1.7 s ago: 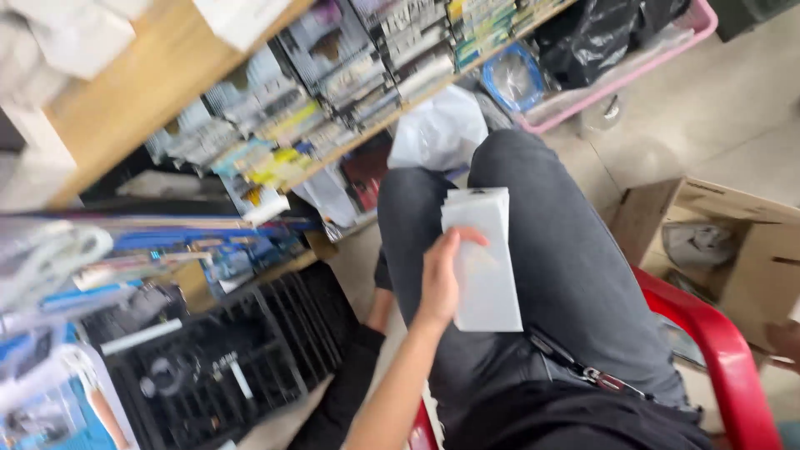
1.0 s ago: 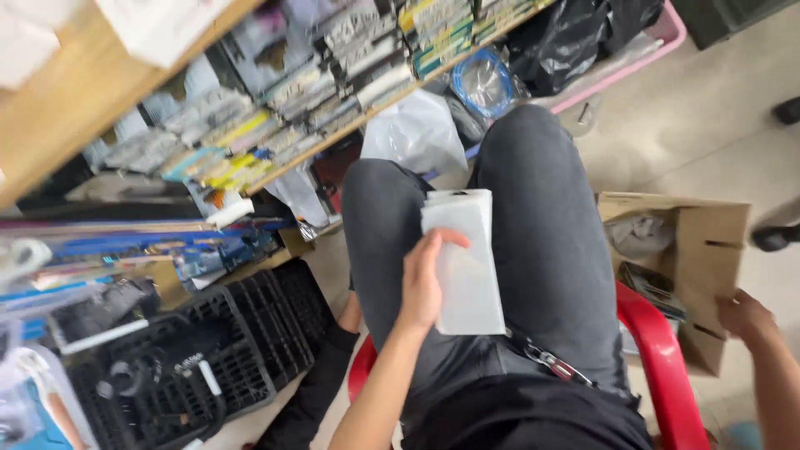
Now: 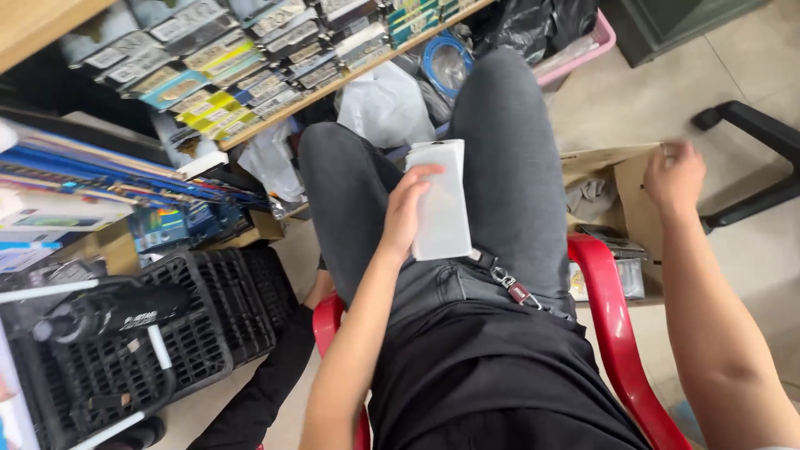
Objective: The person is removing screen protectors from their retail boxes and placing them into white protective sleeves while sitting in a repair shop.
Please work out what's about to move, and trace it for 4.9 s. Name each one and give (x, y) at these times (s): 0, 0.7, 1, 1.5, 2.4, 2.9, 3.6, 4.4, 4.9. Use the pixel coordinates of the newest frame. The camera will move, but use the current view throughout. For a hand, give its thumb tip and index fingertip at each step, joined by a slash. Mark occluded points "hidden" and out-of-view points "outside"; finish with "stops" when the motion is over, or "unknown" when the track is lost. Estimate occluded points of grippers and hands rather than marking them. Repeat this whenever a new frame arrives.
stack of white sleeves: (439, 201) (435, 198) (420, 197) (423, 204) (420, 204) (428, 214) (428, 211) (435, 210) (436, 215)
single white sleeve: (441, 204) (437, 199) (421, 198) (424, 204) (429, 186) (440, 198) (441, 197) (444, 198) (441, 206)
black screen protector with gold triangular logo: hidden hidden hidden hidden hidden hidden hidden (494, 89) (461, 132)
left hand: (424, 185)/(443, 173) (427, 181)/(424, 155) (408, 183)/(406, 157) (413, 186)/(413, 161) (419, 173)/(411, 157) (442, 186)/(441, 178) (444, 186)/(443, 181) (432, 187)/(441, 177) (431, 186)/(442, 182)
right hand: (662, 149)/(667, 149) (459, 125)/(445, 134) (438, 138)/(430, 141) (430, 151)/(424, 148) (439, 130)/(437, 120) (440, 134)/(443, 147) (443, 140)/(448, 151) (526, 74)/(504, 58) (473, 98)/(463, 97)

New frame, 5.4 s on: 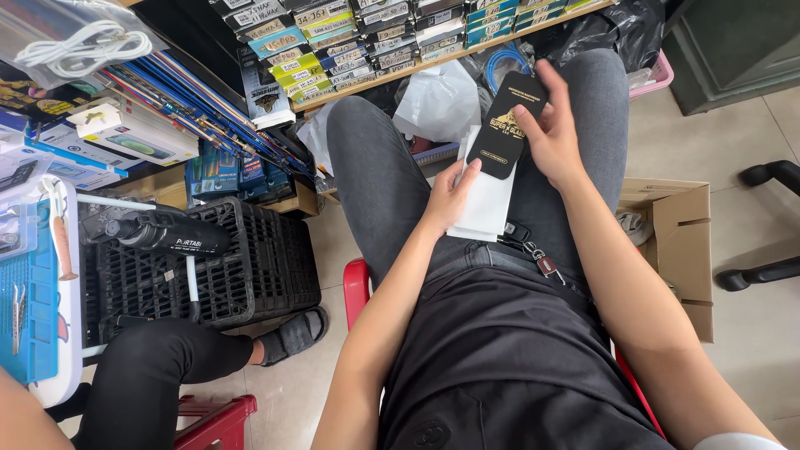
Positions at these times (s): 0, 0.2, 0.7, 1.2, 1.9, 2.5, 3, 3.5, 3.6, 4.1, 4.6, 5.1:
stack of white sleeves: (479, 194) (475, 186) (479, 192) (478, 191) (477, 189) (468, 180) (477, 188) (477, 188) (472, 184) (472, 182) stops
single white sleeve: (485, 188) (479, 184) (484, 188) (482, 188) (480, 186) (471, 179) (480, 186) (479, 186) (474, 182) (474, 181) stops
black screen protector with gold triangular logo: (506, 125) (489, 118) (500, 124) (498, 123) (497, 120) (473, 111) (497, 121) (497, 121) (484, 116) (480, 116) (482, 117) (469, 111)
left hand: (487, 160)/(493, 160) (469, 156)/(479, 159) (477, 162)/(487, 156) (479, 157)/(487, 160) (470, 159)/(483, 154) (454, 153)/(465, 156) (472, 157)/(482, 161) (475, 158)/(482, 157) (465, 152)/(473, 153) (461, 155)/(470, 155) (461, 154)/(472, 158) (455, 151)/(467, 156)
right hand: (522, 106)/(546, 59) (484, 144)/(469, 126) (508, 116)/(525, 70) (505, 117)/(515, 72) (512, 113)/(525, 71) (484, 139)/(466, 134) (491, 131)/(475, 119) (495, 126)/(487, 99) (479, 148)/(464, 134) (494, 127)/(480, 110) (475, 147)/(459, 137) (487, 132)/(471, 123)

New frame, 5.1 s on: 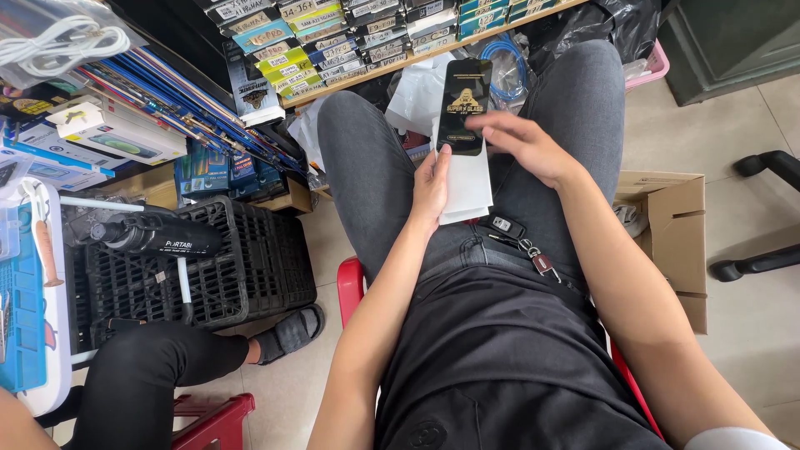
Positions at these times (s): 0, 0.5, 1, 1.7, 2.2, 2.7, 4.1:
stack of white sleeves: (462, 175) (468, 189) (472, 191) (473, 192) (464, 192) (464, 192) (465, 178)
single white sleeve: (465, 174) (471, 186) (475, 189) (477, 190) (468, 190) (468, 190) (467, 175)
black screen protector with gold triangular logo: (464, 106) (484, 119) (489, 118) (492, 122) (476, 117) (479, 120) (465, 109)
left hand: (450, 148)/(462, 152) (457, 157)/(460, 160) (464, 153)/(474, 149) (463, 156)/(464, 181) (453, 155)/(461, 158) stops
right hand: (482, 128)/(465, 118) (476, 127)/(470, 102) (483, 125)/(467, 111) (498, 117)/(483, 92) (480, 151)/(458, 148) (494, 127)/(475, 107) (471, 134)/(454, 130)

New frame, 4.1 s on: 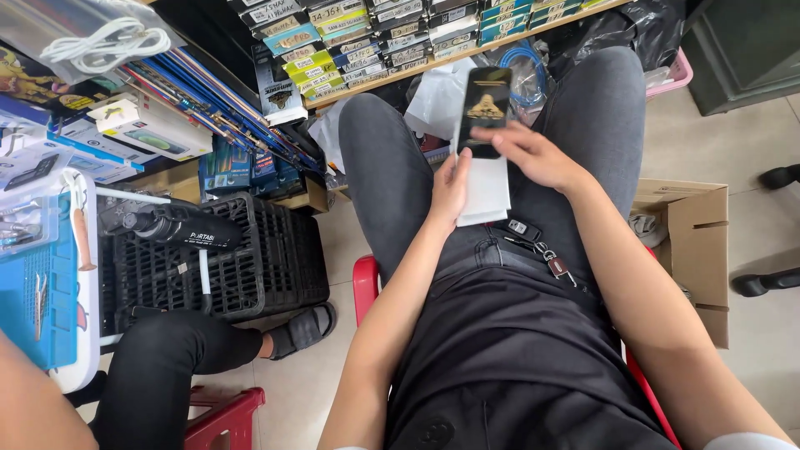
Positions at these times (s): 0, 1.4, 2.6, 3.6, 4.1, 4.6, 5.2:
single white sleeve: (484, 179) (498, 194) (501, 205) (484, 190) (737, 155) (633, 251) hidden
black screen protector with gold triangular logo: (484, 112) (522, 113) (515, 121) hidden hidden hidden hidden
left hand: (467, 156)/(476, 157) (477, 153)/(473, 180) (495, 166)/(502, 160) (464, 152)/(478, 155) (463, 144)/(485, 158) (475, 143)/(495, 158) (471, 151)/(492, 162)
right hand: (489, 136)/(472, 133) (532, 105)/(544, 110) (527, 110)/(537, 75) (499, 154)/(503, 146) (793, 172)/(792, 185) (657, 261)/(663, 261) (598, 265)/(600, 261)

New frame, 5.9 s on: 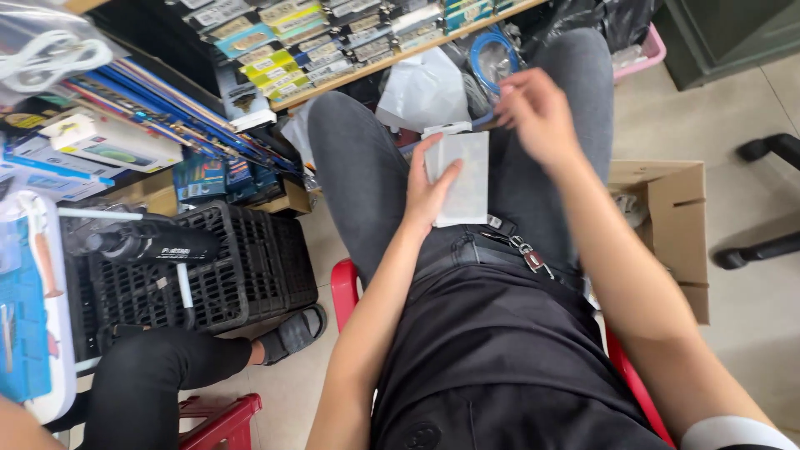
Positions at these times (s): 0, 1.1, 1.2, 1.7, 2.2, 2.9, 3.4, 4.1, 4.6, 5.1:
stack of white sleeves: (458, 176) (467, 181) (469, 185) (467, 190) (465, 189) (462, 192) (458, 191) (458, 187) stops
black screen protector with gold warrior figure: hidden hidden hidden (483, 131) (484, 116) (480, 123) (472, 127) (470, 127) (458, 124) (458, 122)
left hand: (458, 162)/(441, 137) (472, 161)/(473, 155) (472, 163)/(472, 157) (480, 165)/(477, 164) (471, 163)/(474, 163) (456, 152)/(468, 174) (455, 156)/(461, 156) (449, 152)/(455, 151) (444, 150)/(451, 148) (442, 149)/(451, 146)
right hand: (507, 90)/(504, 87) (483, 119)/(483, 124) (486, 117)/(483, 114) (486, 110)/(488, 117) (480, 108)/(477, 113) (490, 105)/(486, 107) (474, 128)/(457, 106) (479, 118)/(470, 89) (468, 124)/(459, 94) (464, 129)/(451, 104)

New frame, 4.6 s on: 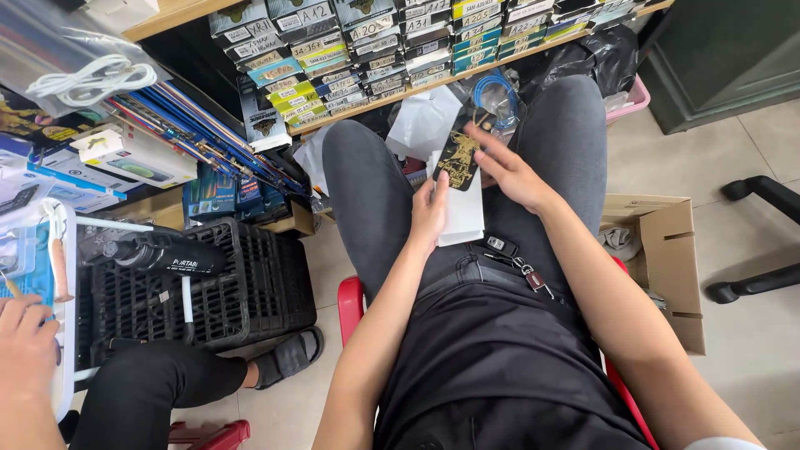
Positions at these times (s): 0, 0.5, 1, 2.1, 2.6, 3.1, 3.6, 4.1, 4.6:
left hand: (451, 173)/(457, 172) (450, 173)/(457, 171) (450, 176)/(461, 176) (438, 171)/(447, 167) (441, 170)/(457, 174) (439, 173)/(456, 176) (445, 172)/(462, 174) (450, 173)/(464, 172) (431, 168)/(454, 177)
right hand: (474, 150)/(466, 123) (471, 154)/(459, 131) (458, 182)/(443, 171) (456, 182)/(440, 174) (486, 148)/(483, 118) (465, 164)/(444, 165) (461, 171)/(442, 160) (482, 146)/(485, 112) (458, 185)/(442, 186)

